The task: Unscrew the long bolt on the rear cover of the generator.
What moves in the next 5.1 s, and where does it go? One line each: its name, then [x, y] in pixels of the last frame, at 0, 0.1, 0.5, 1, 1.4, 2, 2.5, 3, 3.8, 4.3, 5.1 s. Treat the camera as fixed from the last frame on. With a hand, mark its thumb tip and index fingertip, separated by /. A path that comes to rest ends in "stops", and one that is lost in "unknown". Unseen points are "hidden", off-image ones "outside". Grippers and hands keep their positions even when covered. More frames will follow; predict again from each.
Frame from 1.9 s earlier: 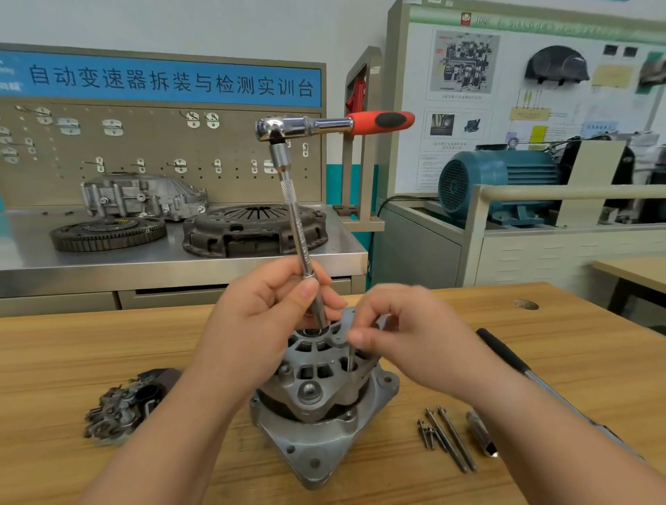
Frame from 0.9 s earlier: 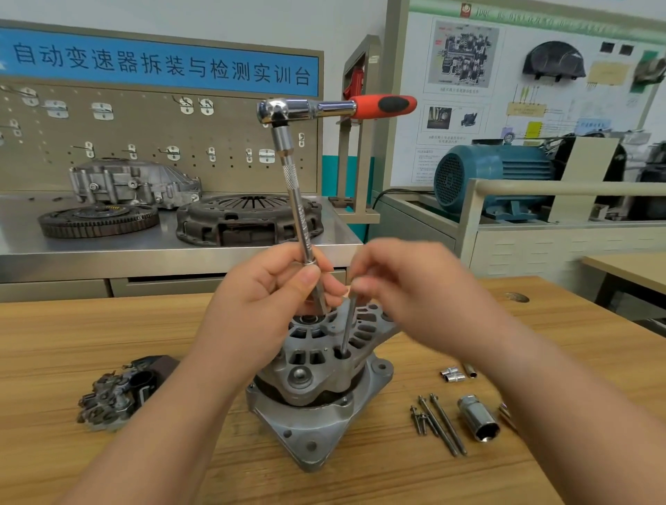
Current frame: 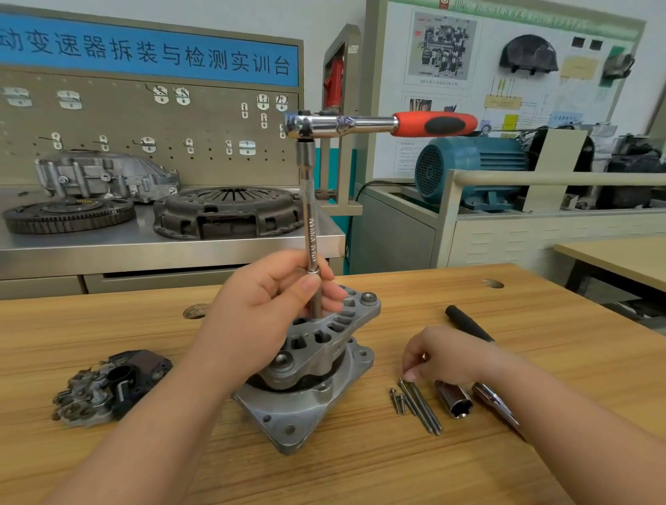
silver generator: [304, 367] [304, 367] [304, 367] [292, 353] [298, 342] [293, 342] [288, 339] [295, 342] stops
red-handled ratchet with extension: [364, 125] [362, 126] [283, 79] [282, 111] [307, 125] [276, 97] [237, 84] [339, 129] [605, 197] [513, 297] [480, 335]
slim deep socket: [315, 298] [316, 297] [300, 275] [255, 280] [262, 288] [239, 273] [224, 262] [290, 297] [366, 372] [401, 408] [400, 405]
left hand: [310, 275]/[337, 277] [311, 275]/[337, 277] [291, 249]/[319, 250] [254, 261]/[272, 264] [259, 268]/[280, 273] [238, 254]/[259, 256] [222, 243]/[241, 243] [294, 280]/[311, 284] [433, 380]/[449, 408] [398, 358]/[412, 368] [400, 372]/[404, 375]
right hand: [402, 374]/[400, 374] [399, 367]/[399, 368] [326, 291]/[315, 253] [326, 348]/[299, 326] [351, 333]/[332, 317] [352, 310]/[325, 285] [329, 348]/[314, 283] [341, 167]/[316, 159] [555, 156]/[536, 182] [484, 308]/[490, 330] [466, 358]/[482, 360]

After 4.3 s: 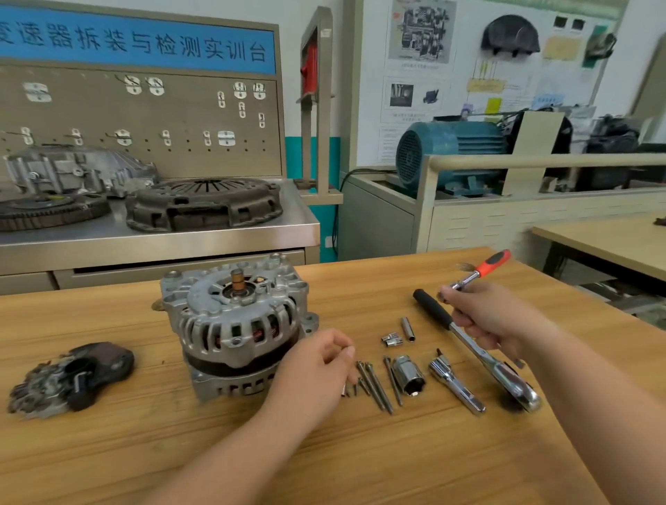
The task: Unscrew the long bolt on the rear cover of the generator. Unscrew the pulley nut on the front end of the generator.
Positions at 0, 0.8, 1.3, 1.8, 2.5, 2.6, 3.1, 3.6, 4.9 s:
silver generator: [239, 326] [239, 326] [239, 326] [239, 326] [257, 326] [260, 326] [262, 326] [243, 338] [224, 331]
red-handled ratchet with extension: [470, 278] [445, 317] [442, 312] stops
slim deep socket: [347, 387] [349, 385] [365, 347] [378, 341] [380, 365] stops
left hand: [350, 341]/[361, 349] [354, 354]/[357, 356] [373, 343]/[363, 325] [371, 346]/[356, 317] [171, 272]/[187, 283] [179, 272]/[195, 284] [175, 277]/[185, 280] [155, 318]/[166, 317] [175, 364]/[167, 292]
right hand: [438, 289]/[444, 310] [427, 340]/[444, 340] [357, 381]/[331, 318] [366, 357]/[351, 324] [304, 285]/[306, 286] [306, 279]/[304, 289] [305, 316]/[302, 327] [300, 297]/[290, 308] [253, 256]/[248, 299]

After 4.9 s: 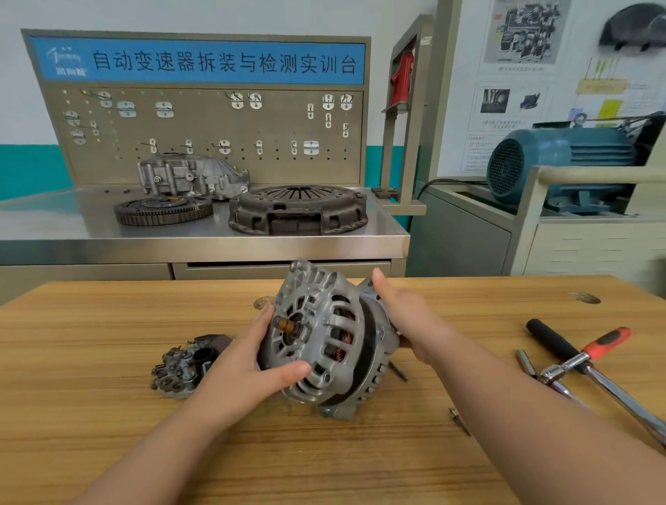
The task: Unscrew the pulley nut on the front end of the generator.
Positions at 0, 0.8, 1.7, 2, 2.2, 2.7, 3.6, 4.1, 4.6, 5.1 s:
silver generator: [329, 339] [339, 352] [336, 357] [320, 333] [311, 328] [291, 333] [326, 356] [291, 339] stops
red-handled ratchet with extension: [581, 358] [581, 358] [581, 358] [581, 358] [581, 358] [581, 358] [581, 358] [581, 358] [585, 350] [612, 354]
large black-handled ratchet: [606, 385] [606, 385] [606, 385] [606, 385] [606, 385] [606, 385] [606, 385] [606, 385] outside outside
left hand: [313, 374]/[285, 295] [316, 378]/[308, 317] [325, 315]/[338, 274] [293, 274]/[313, 258] [269, 264]/[290, 256] [263, 261]/[284, 257] [340, 275]/[350, 251] [542, 360]/[548, 352] [576, 354]/[568, 345] [592, 353]/[598, 351]
right hand: [367, 267]/[357, 311] [341, 396]/[344, 374] [339, 364]/[354, 388] [310, 304]/[334, 352] [289, 271]/[325, 319] [266, 299]/[299, 272] [426, 271]/[419, 271] [623, 373]/[627, 367] [610, 398]/[615, 405] outside

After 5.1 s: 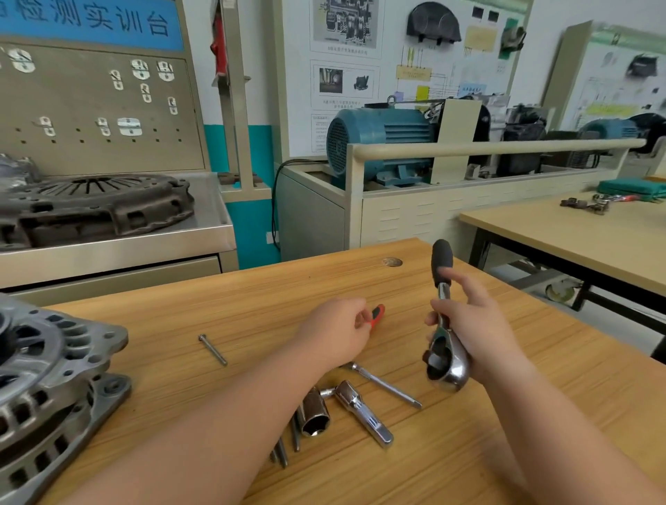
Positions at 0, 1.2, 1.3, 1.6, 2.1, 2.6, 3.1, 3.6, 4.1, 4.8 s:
red-handled ratchet with extension: [373, 321] [338, 327] stops
large black-handled ratchet: [444, 310] [418, 332] [403, 347] [390, 366] [374, 380] [363, 384] [398, 375] [395, 376] [372, 398] [346, 399]
short chrome extension bar: [363, 413] [309, 267] [306, 266] [306, 271] [303, 284] [306, 285] [342, 273] [342, 272] [314, 293] [292, 279]
large chrome socket: [312, 412] [312, 412] [312, 412] [312, 412] [312, 412] [312, 412] [315, 409] [292, 295] [274, 292] [249, 280]
left hand: [368, 320]/[374, 316] [307, 269]/[331, 265] [309, 267]/[333, 259] [314, 275]/[329, 271] [300, 270]/[321, 270] [309, 266]/[326, 266] [315, 432]/[337, 392] [296, 289]/[297, 279] [264, 265]/[279, 284] [238, 261]/[248, 277]
right hand: [432, 301]/[432, 274] [399, 213]/[381, 255] [386, 234]/[370, 274] [376, 254]/[362, 314] [365, 268]/[352, 317] [363, 265]/[346, 324] [401, 254]/[382, 303] [405, 267]/[365, 278] [341, 293]/[341, 321] [299, 284]/[321, 303]

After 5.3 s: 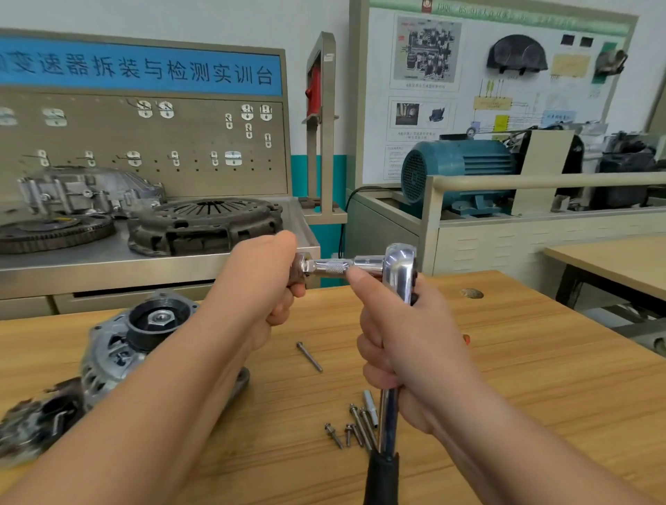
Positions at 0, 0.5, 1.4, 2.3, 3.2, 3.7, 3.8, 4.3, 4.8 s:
large black-handled ratchet: [390, 390] [335, 324] [171, 218] [163, 221] [93, 208] [16, 219] [2, 221] [51, 200] [149, 187]
short chrome extension bar: [347, 267] [240, 234] [160, 266] [170, 272] [169, 264] [162, 271] [164, 272] [164, 276] [171, 283]
large chrome socket: [300, 267] [171, 255] [108, 297] hidden hidden hidden hidden hidden hidden
left hand: [288, 254]/[297, 265] [216, 243]/[228, 257] [178, 279]/[182, 301] [197, 286]/[192, 315] [193, 272]/[194, 311] [206, 278]/[193, 316] [203, 276]/[187, 318] [204, 288]/[185, 319] [191, 292]/[169, 319]
right hand: [348, 268]/[376, 294] [238, 224]/[265, 233] [111, 218]/[169, 241] [134, 221]/[165, 235] [123, 226]/[95, 226] [104, 247]/[68, 215] [108, 253]/[68, 220] [116, 238]/[77, 245] [145, 225]/[139, 226]

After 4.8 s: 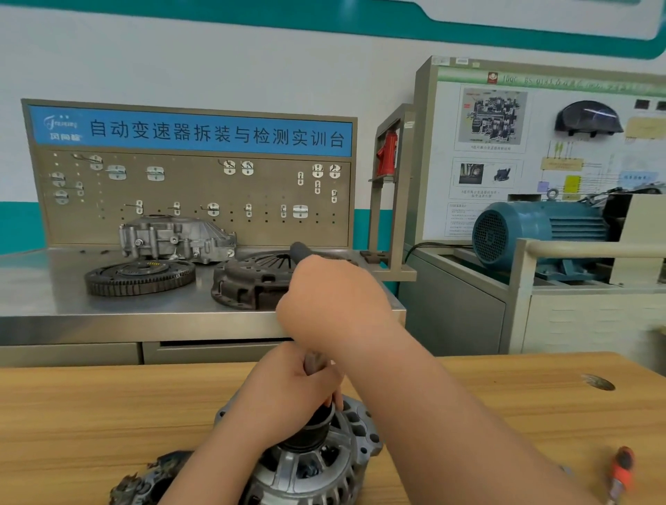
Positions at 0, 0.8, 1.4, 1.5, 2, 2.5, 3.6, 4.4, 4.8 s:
large black-handled ratchet: [302, 255] [280, 264] [300, 255] [257, 266] [329, 255] [236, 269] [212, 279] [194, 285] [293, 263]
left hand: [325, 369]/[316, 406] [333, 370]/[334, 403] [329, 367]/[328, 398] [342, 372]/[338, 403] [322, 373]/[318, 381] [333, 364]/[322, 407] [343, 372]/[334, 393] [343, 365]/[330, 395] [335, 371]/[326, 384]
right hand: [293, 294]/[289, 296] [262, 307]/[291, 317] [270, 282]/[293, 298] [245, 304]/[288, 316] [297, 287]/[305, 297] [251, 299]/[284, 319] [242, 331]/[283, 330] [252, 336]/[295, 340] [259, 296]/[292, 309]

